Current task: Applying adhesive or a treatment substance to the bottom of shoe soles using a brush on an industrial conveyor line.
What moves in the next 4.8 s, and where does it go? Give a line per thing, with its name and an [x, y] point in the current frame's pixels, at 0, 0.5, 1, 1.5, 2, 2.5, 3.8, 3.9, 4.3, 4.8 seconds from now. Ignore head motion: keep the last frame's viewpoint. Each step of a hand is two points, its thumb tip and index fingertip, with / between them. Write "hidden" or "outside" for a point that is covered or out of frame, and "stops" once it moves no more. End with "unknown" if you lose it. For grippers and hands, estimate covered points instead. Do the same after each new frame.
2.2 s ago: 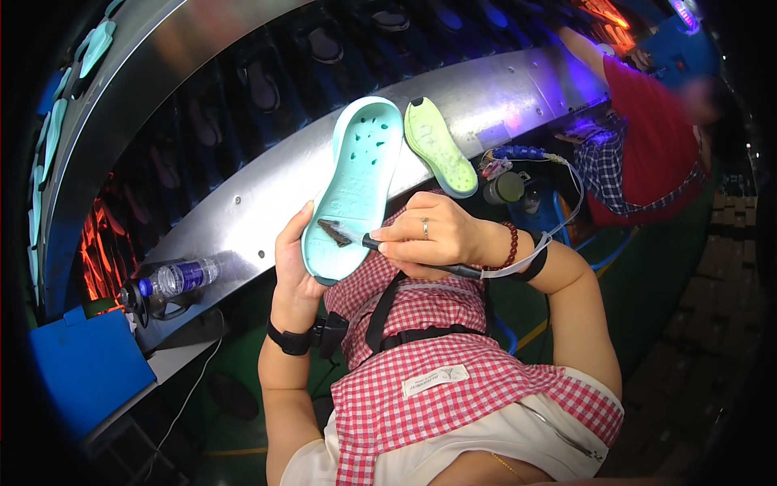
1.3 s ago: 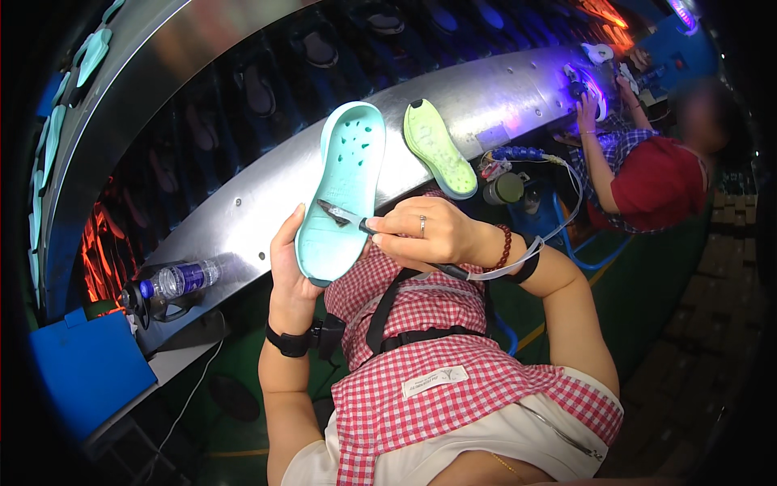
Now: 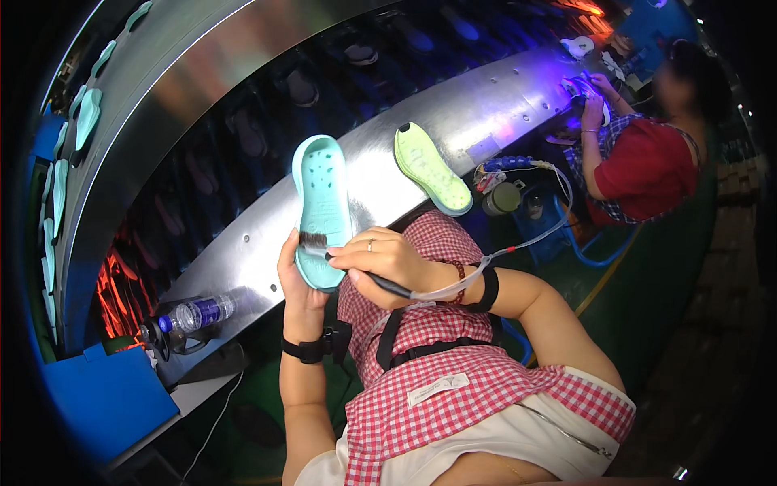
black glue brush with feed tube: [352, 267] [469, 158] [453, 165] [448, 170] [451, 171] [446, 170] [373, 184] [370, 183] [399, 246] [374, 211]
turquoise shoe sole: [323, 211] [280, 186] [145, 28] [132, 49] stops
turquoise shoe sole: hidden hidden outside outside outside outside [352, 234] [355, 230] [320, 231] [322, 226]
left hand: [292, 229]/[317, 214] [231, 222]/[275, 185] [109, 69]/[151, 45] [232, 7]/[198, 12] outside outside/[195, 4] [300, 227]/[350, 198] [302, 227]/[347, 196] [269, 232]/[311, 198] [261, 234]/[305, 189]
right hand: [358, 266]/[339, 254] [511, 154]/[480, 146] [492, 160]/[465, 156] [481, 163]/[455, 160] [481, 168]/[457, 163] [476, 166]/[450, 163] [369, 190]/[359, 181] [359, 192]/[352, 181] [393, 258]/[379, 248] [369, 231]/[354, 218]

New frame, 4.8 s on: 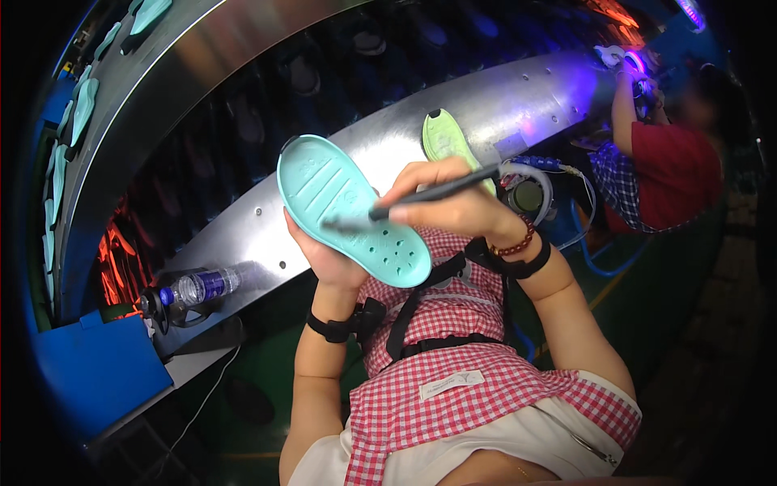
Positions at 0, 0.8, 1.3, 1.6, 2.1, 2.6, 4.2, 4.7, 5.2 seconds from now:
black glue brush with feed tube: [407, 203] [414, 219] [416, 247] [433, 257] [455, 235] [418, 229] [412, 265] [423, 261] [443, 249]
turquoise shoe sole: [350, 214] [280, 211] [358, 171] [392, 214] [364, 229] [337, 243] [290, 181] [293, 172] [396, 218]
left hand: [278, 215]/[330, 171] [213, 247]/[254, 168] [301, 212]/[342, 185] [340, 220]/[375, 210] [290, 242]/[336, 230] [262, 224]/[328, 183] [255, 231]/[289, 175] [246, 224]/[293, 167] [337, 211]/[372, 201]
right hand: [399, 223]/[384, 209] [415, 236]/[400, 219] [411, 265]/[394, 251] [437, 273]/[417, 267] [452, 250]/[432, 243] [410, 245]/[398, 227] [399, 280]/[381, 263] [408, 285]/[394, 272] [440, 267]/[420, 264]

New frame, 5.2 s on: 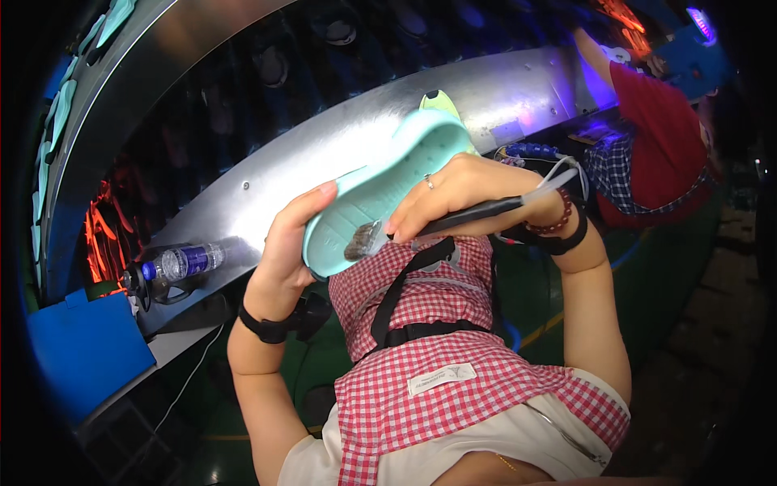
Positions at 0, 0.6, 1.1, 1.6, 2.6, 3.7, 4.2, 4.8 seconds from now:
black glue brush with feed tube: [435, 224] [415, 174] [507, 129] [476, 132] [477, 160] [462, 132] [372, 165] [405, 222]
turquoise shoe sole: [386, 190] [371, 173] [267, 93] outside hidden outside stops
turquoise shoe sole: hidden hidden hidden hidden hidden [350, 209] [364, 198] [346, 199]
left hand: [325, 179]/[363, 172] [322, 178]/[354, 155] [209, 127]/[262, 64] unknown
right hand: [431, 243]/[410, 238] [412, 184]/[395, 175] [544, 144]/[518, 122] [507, 135]/[491, 123] [488, 160]/[475, 149] [466, 137]/[458, 121] [361, 175]/[355, 158] [392, 245]/[373, 228]

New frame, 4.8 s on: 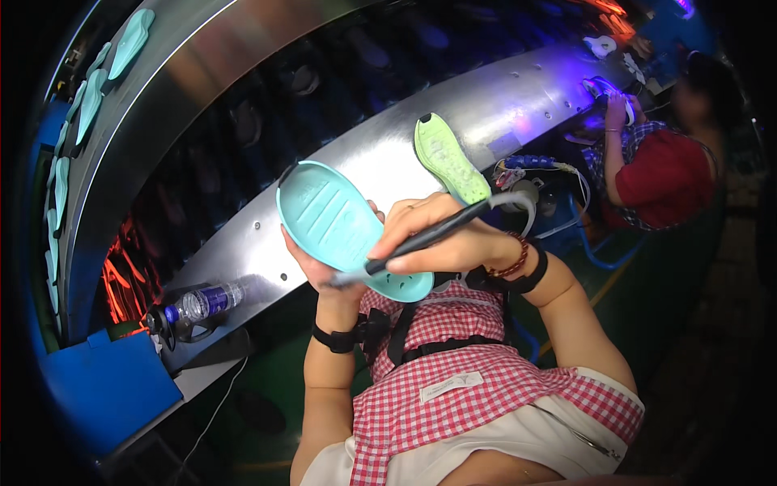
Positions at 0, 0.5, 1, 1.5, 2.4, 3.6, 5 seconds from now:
black glue brush with feed tube: [407, 247] [415, 250] [409, 227] [423, 269] [454, 253] [428, 270] [410, 242]
turquoise shoe sole: [350, 231] [298, 232] [292, 220] [353, 190] [344, 241] [297, 238] [293, 174]
left hand: [276, 234]/[327, 186] [230, 259]/[270, 188] [226, 255]/[266, 178] [309, 222]/[347, 200] [256, 254]/[311, 246] [217, 265]/[261, 191] [254, 230]/[288, 176]
right hand: [397, 269]/[378, 255] [410, 271]/[392, 259] [407, 241]/[389, 230] [420, 288]/[399, 280] [455, 272]/[440, 262] [420, 284]/[404, 273] [402, 266]/[391, 253]

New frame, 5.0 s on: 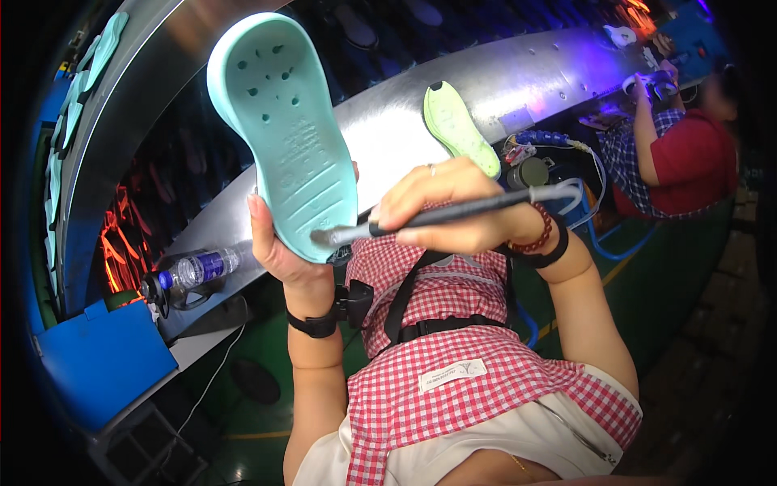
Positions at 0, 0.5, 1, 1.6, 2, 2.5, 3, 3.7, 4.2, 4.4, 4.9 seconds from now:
black glue brush with feed tube: [415, 219] [458, 246] [462, 231] [414, 207] [424, 145] [387, 214] [503, 145] [488, 146] [484, 150] [486, 148] [501, 126]
turquoise shoe sole: [289, 140] [382, 183] [380, 207] [372, 172] [359, 180] [344, 173] [169, 4] outside stops
turquoise shoe sole: hidden hidden hidden hidden hidden hidden hidden outside outside outside [299, 48]
left hand: [246, 201]/[285, 142] [328, 186]/[357, 166] [340, 203]/[363, 187] [319, 189]/[351, 170] [318, 192]/[355, 175] [308, 191]/[340, 170] [101, 62]/[147, 10] outside outside outside [237, 149]/[279, 105]
right hand: [405, 244]/[394, 230] [447, 257]/[424, 258] [465, 241]/[437, 242] [406, 218]/[389, 212] [410, 152]/[401, 137] [385, 225]/[374, 198] [552, 129]/[505, 130] [529, 136]/[493, 137] [520, 141]/[488, 143] [525, 142]/[494, 141] [505, 130]/[500, 115]

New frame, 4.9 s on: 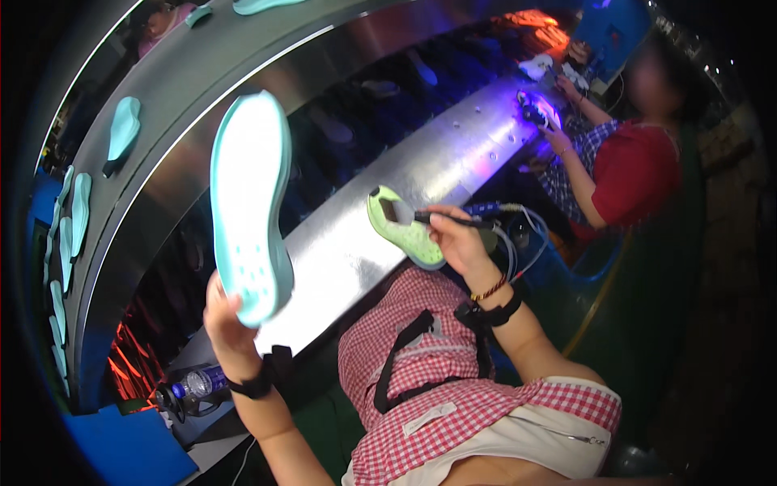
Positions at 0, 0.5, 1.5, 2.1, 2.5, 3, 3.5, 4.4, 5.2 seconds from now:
black glue brush with feed tube: [430, 217] [370, 272] [349, 292] [366, 321] [383, 333] [361, 302] [384, 337] [395, 303] [394, 350]
turquoise shoe sole: [251, 207] [333, 306] [332, 306] [281, 313] [263, 323] [267, 290] [336, 282] [339, 306] [311, 315]
left hand: [226, 292]/[248, 251] [279, 313]/[320, 280] [278, 307]/[314, 272] [237, 335]/[260, 281] [217, 362]/[236, 291] [231, 329]/[253, 272] [293, 306]/[327, 288] [281, 336]/[316, 314] [254, 327]/[288, 285]
right hand: [434, 221]/[427, 208] [370, 271]/[361, 264] [342, 307]/[330, 298] [365, 334]/[348, 327] [382, 344]/[362, 338] [358, 308]/[344, 303] [385, 349]/[367, 345] [400, 315]/[383, 313] [386, 354]/[378, 349]

